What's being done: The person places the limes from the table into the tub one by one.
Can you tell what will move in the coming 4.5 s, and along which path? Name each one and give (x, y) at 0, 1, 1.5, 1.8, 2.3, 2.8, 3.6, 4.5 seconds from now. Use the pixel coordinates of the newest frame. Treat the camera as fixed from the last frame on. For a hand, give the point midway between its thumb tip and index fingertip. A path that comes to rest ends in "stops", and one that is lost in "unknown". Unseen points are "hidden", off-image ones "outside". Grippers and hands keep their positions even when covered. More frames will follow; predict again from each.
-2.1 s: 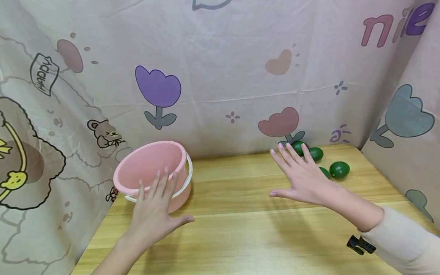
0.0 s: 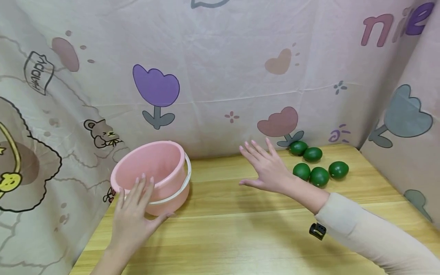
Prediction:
left hand: (156, 197) (153, 196) (148, 195) (146, 195) (144, 196) (143, 195) (139, 193) (134, 195)
right hand: (236, 165) (219, 168) (216, 170) (213, 170) (203, 167) (191, 168) (176, 173) (172, 174)

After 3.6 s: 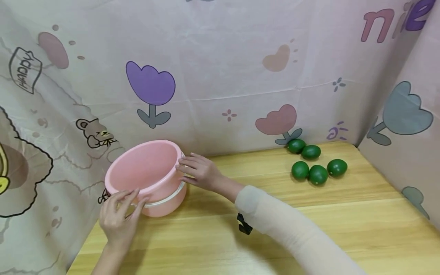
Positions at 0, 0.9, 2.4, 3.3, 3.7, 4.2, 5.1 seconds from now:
pink plastic bucket with white handle: (146, 177) (146, 179) (161, 182) (167, 187) (169, 188) (174, 189) (189, 188)
left hand: (134, 195) (128, 198) (134, 204) (137, 210) (138, 211) (140, 213) (151, 211)
right hand: (172, 174) (169, 175) (179, 183) (197, 170) (200, 170) (205, 174) (221, 180)

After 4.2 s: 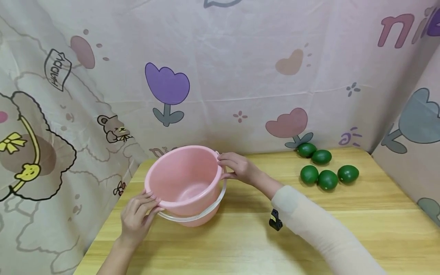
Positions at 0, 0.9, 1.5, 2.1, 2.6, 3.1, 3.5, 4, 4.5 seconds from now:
pink plastic bucket with white handle: (186, 185) (199, 185) (206, 185) (211, 186) (218, 187) (225, 189) (231, 188) (240, 189) (248, 189)
left hand: (153, 205) (163, 204) (170, 203) (174, 204) (181, 204) (187, 205) (193, 202) (202, 202) (209, 203)
right hand: (214, 173) (230, 179) (237, 182) (243, 186) (250, 189) (258, 191) (265, 194) (274, 197) (283, 199)

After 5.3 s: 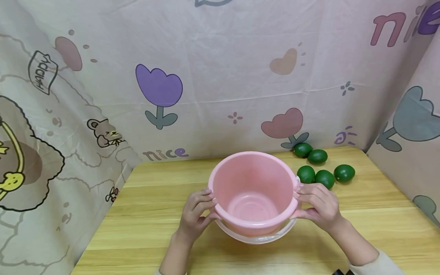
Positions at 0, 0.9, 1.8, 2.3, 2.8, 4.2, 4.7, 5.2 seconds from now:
right hand: (291, 209) (295, 207) (310, 194) (315, 186) (320, 179) (332, 176) (336, 177) (337, 176)

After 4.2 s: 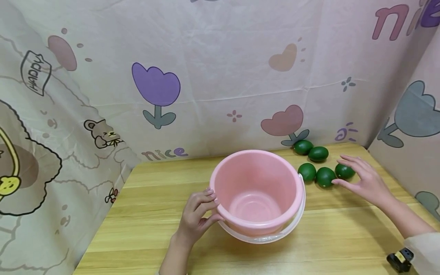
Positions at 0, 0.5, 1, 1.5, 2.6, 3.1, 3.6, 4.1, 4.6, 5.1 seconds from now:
right hand: (334, 174) (338, 175) (338, 174) (339, 173) (340, 170) (338, 170) (341, 173) stops

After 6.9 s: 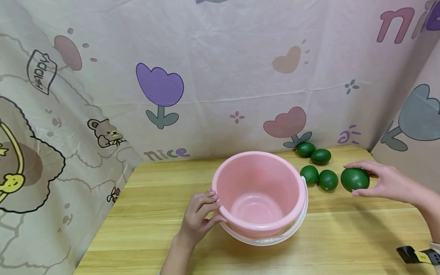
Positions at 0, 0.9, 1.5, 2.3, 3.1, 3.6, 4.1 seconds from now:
green lime: (355, 179) (343, 179) (327, 178) (294, 180) (277, 191) (249, 212) (249, 212)
right hand: (348, 183) (336, 184) (321, 183) (288, 187) (270, 194) (276, 187) (281, 181)

